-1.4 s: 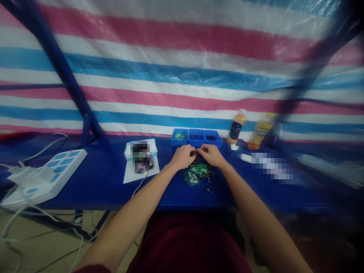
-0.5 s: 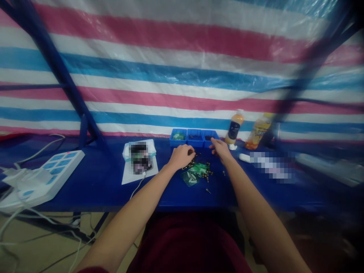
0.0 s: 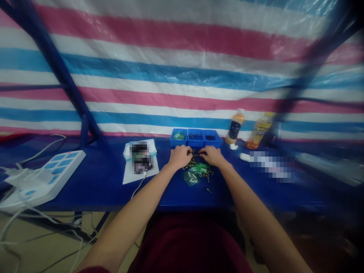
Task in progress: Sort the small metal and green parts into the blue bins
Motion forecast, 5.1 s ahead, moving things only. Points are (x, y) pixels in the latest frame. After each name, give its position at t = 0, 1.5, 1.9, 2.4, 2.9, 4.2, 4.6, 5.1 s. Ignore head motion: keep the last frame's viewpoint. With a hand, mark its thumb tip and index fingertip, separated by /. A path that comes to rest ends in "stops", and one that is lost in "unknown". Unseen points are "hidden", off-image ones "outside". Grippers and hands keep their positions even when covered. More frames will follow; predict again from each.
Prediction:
small metal part: (200, 154) (197, 146) (196, 146) (201, 148) (212, 141) hidden hidden hidden
left hand: (190, 153)/(191, 153) (197, 147)/(198, 147) (195, 148)/(196, 148) (201, 152)/(198, 147) (196, 148)/(196, 150) (195, 154)/(195, 154) stops
right hand: (201, 155)/(198, 153) (198, 147)/(196, 143) (197, 146)/(196, 148) (202, 147)/(203, 153) (213, 139)/(211, 141) unknown

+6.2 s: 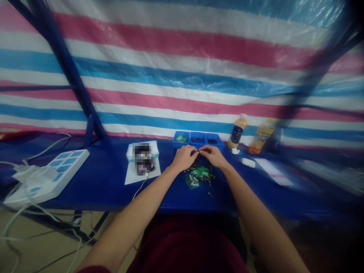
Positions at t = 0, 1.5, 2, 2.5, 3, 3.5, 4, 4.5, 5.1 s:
small metal part: (198, 151) (208, 145) (208, 145) (209, 144) (211, 142) (211, 142) (211, 142) (214, 143) (197, 151)
left hand: (198, 152)/(198, 153) (196, 159)/(197, 158) (193, 158)/(197, 158) (192, 158)/(194, 156) (192, 158)/(195, 157) (191, 156)/(197, 156) (193, 153)/(199, 154) (193, 153)/(199, 154) (194, 148)/(198, 148)
right hand: (200, 151)/(199, 151) (206, 145)/(207, 146) (207, 143)/(207, 149) (208, 145)/(208, 145) (210, 142)/(211, 147) (211, 142)/(211, 147) (211, 142)/(211, 147) (214, 142)/(214, 146) (198, 153)/(196, 152)

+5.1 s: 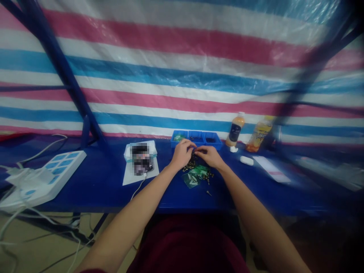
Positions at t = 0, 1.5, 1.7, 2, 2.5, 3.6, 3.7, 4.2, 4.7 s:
small metal part: hidden hidden hidden hidden (193, 151) (203, 145) stops
left hand: (192, 147)/(196, 147) (192, 156)/(191, 154) (190, 154)/(188, 153) (185, 154)/(186, 153) (192, 147)/(194, 145) (190, 157)/(190, 157) stops

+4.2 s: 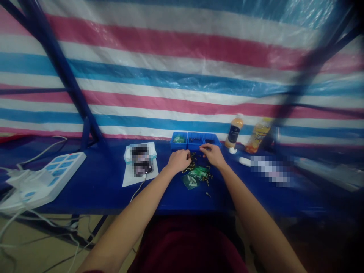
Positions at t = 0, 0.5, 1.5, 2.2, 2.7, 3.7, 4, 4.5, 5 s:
small metal part: (201, 148) (202, 147) (203, 146) (195, 152) (196, 153) (197, 150) stops
left hand: (189, 159)/(189, 158) (189, 159)/(189, 159) (190, 159)/(190, 160) (193, 152)/(193, 153) (194, 150)/(193, 156) (195, 152)/(197, 150) (195, 151)/(198, 149) (196, 150)/(198, 149) (195, 152)/(196, 153)
right hand: (201, 149)/(199, 149) (202, 145)/(204, 152) (202, 145)/(202, 147) (197, 153)/(195, 153) (195, 154)/(194, 156) (197, 151)/(196, 154) stops

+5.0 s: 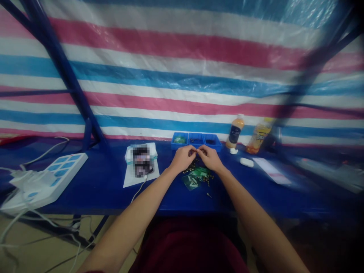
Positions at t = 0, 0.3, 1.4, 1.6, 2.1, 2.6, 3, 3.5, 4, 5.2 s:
small metal part: hidden hidden (198, 157) (198, 156) (198, 156) (197, 152) (197, 151) (197, 151) (197, 150) (210, 143)
left hand: (196, 153)/(197, 153) (197, 152)/(198, 148) (190, 159)/(191, 158) (190, 159)/(191, 159) (191, 158)/(191, 158) (196, 154)/(195, 153) (196, 153)/(195, 155) (197, 152)/(197, 154) (196, 152)/(197, 153) (196, 154)/(195, 156)
right hand: (198, 150)/(197, 154) (199, 149)/(199, 154) (199, 157)/(199, 156) (200, 157)/(199, 157) (200, 158)/(199, 158) (199, 153)/(197, 154) (197, 152)/(197, 149) (198, 150)/(198, 154) (199, 151)/(198, 151) (210, 142)/(209, 143)

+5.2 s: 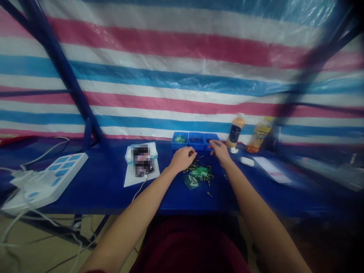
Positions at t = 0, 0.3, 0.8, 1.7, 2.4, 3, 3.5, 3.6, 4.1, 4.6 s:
small metal part: hidden hidden (199, 158) (201, 155) (201, 152) (202, 149) (197, 152) stops
left hand: (196, 153)/(195, 155) (192, 158)/(191, 157) (191, 158)/(191, 157) (189, 157)/(191, 158) (190, 157)/(191, 158) (190, 157)/(191, 158) (196, 156)/(196, 154) (197, 156)/(197, 154) (198, 153)/(198, 154) (198, 153)/(197, 156)
right hand: (210, 141)/(209, 142) (202, 157)/(203, 155) (201, 158)/(199, 157) (202, 157)/(201, 156) (202, 154)/(201, 152) (201, 148)/(204, 156) (199, 152)/(198, 152) (198, 152)/(197, 151) (198, 148)/(201, 156) (198, 149)/(200, 156)

